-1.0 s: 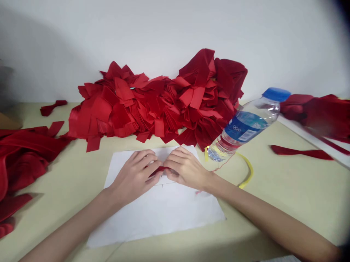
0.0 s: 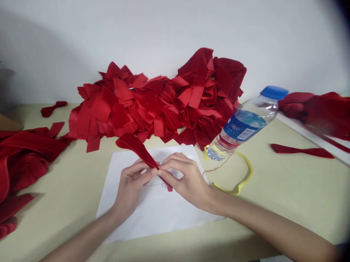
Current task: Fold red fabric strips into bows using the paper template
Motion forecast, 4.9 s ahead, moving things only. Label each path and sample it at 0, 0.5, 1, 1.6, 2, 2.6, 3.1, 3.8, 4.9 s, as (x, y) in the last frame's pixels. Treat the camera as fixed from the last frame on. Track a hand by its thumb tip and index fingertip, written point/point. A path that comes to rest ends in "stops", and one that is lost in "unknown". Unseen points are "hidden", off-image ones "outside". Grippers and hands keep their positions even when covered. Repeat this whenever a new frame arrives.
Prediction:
red fabric bow: (156, 167) (147, 165) (152, 168) (156, 172) (156, 163) (153, 167) (149, 164) (149, 168) (151, 169)
left hand: (156, 169)/(156, 173) (143, 164)/(144, 171) (146, 168)/(144, 179) (148, 170)/(147, 180) (150, 169)/(154, 169) (157, 170)/(157, 167) (151, 165)/(151, 163) (149, 166)/(146, 166) (151, 166)/(154, 166)
right hand: (159, 171)/(159, 176) (173, 174)/(167, 138) (175, 153)/(171, 141) (158, 174)/(157, 172) (163, 163)/(161, 165) (159, 169)/(159, 169) (153, 175)/(152, 167) (158, 172)/(165, 180) (203, 170)/(196, 174)

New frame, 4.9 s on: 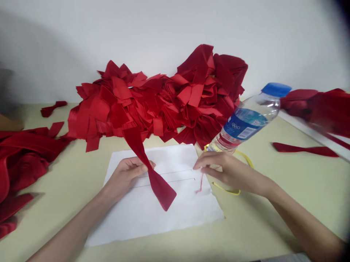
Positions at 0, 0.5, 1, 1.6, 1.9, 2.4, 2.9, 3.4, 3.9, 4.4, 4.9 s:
red fabric bow: (150, 169) (158, 176) (170, 184) (169, 187) (168, 190) (169, 193) (166, 190) (165, 192) (170, 215) (203, 254) (174, 189)
thin red thread: (201, 180) (217, 166) (210, 165) (209, 166) (210, 167) (210, 167) (215, 164) (219, 161) (215, 165) (215, 171) (226, 162)
left hand: (150, 165)/(153, 166) (158, 173)/(162, 173) (171, 182)/(172, 186) (169, 185)/(168, 190) (168, 188)/(167, 193) (173, 200)/(169, 194) (167, 186)/(169, 190) (167, 187)/(170, 191) (175, 213)/(176, 220) outside/(195, 259) (176, 186)/(177, 191)
right hand: (202, 169)/(196, 173) (197, 187)/(199, 193) (173, 182)/(171, 186) (172, 187)/(178, 179) (173, 187)/(179, 181) (173, 191)/(178, 182) (179, 184)/(175, 187) (180, 179)/(181, 188) (177, 193)/(177, 197) (186, 231)/(186, 236) (189, 189)/(186, 197)

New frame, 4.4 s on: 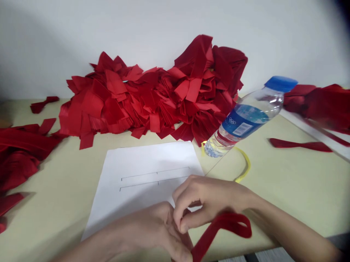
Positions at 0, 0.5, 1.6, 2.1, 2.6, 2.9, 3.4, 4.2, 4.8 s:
red fabric bow: (198, 251) (169, 186) (167, 188) (188, 245) (173, 211) (190, 242) (167, 185) (175, 216) (167, 186)
plastic water bottle with blue cap: (244, 122) (244, 122) (245, 124) (249, 130) (248, 131) (248, 133) (247, 133) (243, 138) (241, 137)
thin red thread: (212, 168) (223, 159) (222, 158) (217, 171) (217, 170) (217, 169) (219, 169) (222, 169) hidden
left hand: outside/(190, 256) (172, 183)/(173, 188) (169, 187)/(171, 192) (178, 251)/(177, 254) (173, 212)/(177, 210) (185, 251)/(184, 252) (169, 182)/(169, 187) (172, 216)/(172, 225) (169, 182)/(172, 184)
right hand: (182, 229)/(181, 233) (185, 186)/(182, 194) (183, 186)/(177, 193) (180, 219)/(179, 227) (181, 192)/(177, 200) (182, 216)/(179, 220) (181, 183)/(177, 188) (189, 203)/(190, 212) (188, 181)/(180, 185)

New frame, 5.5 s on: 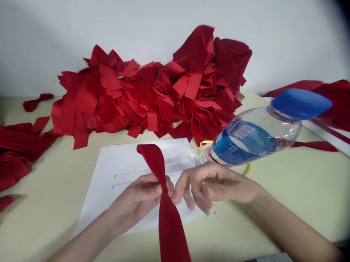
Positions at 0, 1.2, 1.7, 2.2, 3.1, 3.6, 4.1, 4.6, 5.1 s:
red fabric bow: (165, 191) (167, 237) (141, 187) (145, 183) (158, 183) (161, 215) (162, 202) (155, 179) (152, 176)
plastic water bottle with blue cap: (244, 142) (243, 147) (251, 122) stops
left hand: (165, 186)/(169, 191) (172, 236)/(166, 242) (141, 183)/(144, 188) (144, 178)/(146, 184) (158, 178)/(162, 179) (161, 211)/(161, 200) (169, 197)/(171, 196) (156, 176)/(158, 179) (153, 180)/(150, 169)
right hand: (202, 190)/(203, 207) (171, 188)/(185, 199) (175, 170)/(179, 173) unknown

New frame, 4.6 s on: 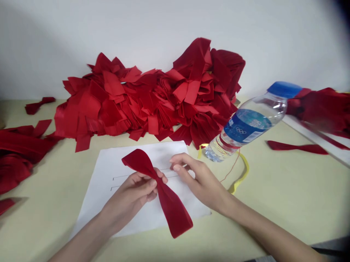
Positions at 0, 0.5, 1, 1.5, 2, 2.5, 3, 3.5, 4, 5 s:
red fabric bow: (157, 180) (155, 177) (157, 173) (161, 173) (153, 179) (155, 178) (155, 180) (150, 181) (154, 172) (153, 177)
left hand: (158, 177)/(160, 180) (155, 181)/(153, 171) (155, 180)/(151, 169) (148, 178)/(149, 171) (142, 179)/(136, 182) (153, 183)/(161, 178) (152, 180)/(152, 186) (148, 177)/(149, 190) (135, 174)/(131, 178) (137, 178)/(133, 164)
right hand: (174, 168)/(170, 170) (167, 186)/(168, 193) (172, 177)/(174, 184) (174, 170)/(177, 176) (175, 175)/(179, 182) (172, 175)/(172, 181) (172, 175)/(171, 179) (172, 172)/(172, 175) (177, 166)/(179, 169) (171, 177)/(171, 167)

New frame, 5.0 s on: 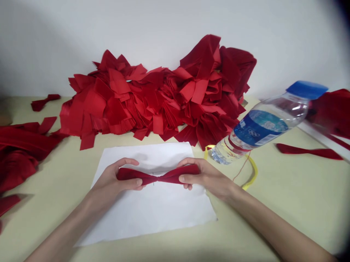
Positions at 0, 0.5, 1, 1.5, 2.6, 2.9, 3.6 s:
red fabric bow: (158, 178) (166, 196) (164, 195) (162, 188) (162, 194) (161, 173) (159, 170)
left hand: (142, 179)/(138, 164) (151, 199)/(153, 183) (155, 198)/(153, 202) (159, 192)/(156, 191) (156, 197)/(152, 197) (142, 177)/(143, 177) (133, 181)/(140, 163)
right hand: (178, 179)/(177, 169) (173, 194)/(170, 193) (171, 189)/(171, 196) (169, 191)/(168, 182) (175, 198)/(171, 186) (183, 170)/(181, 170) (171, 171)/(165, 159)

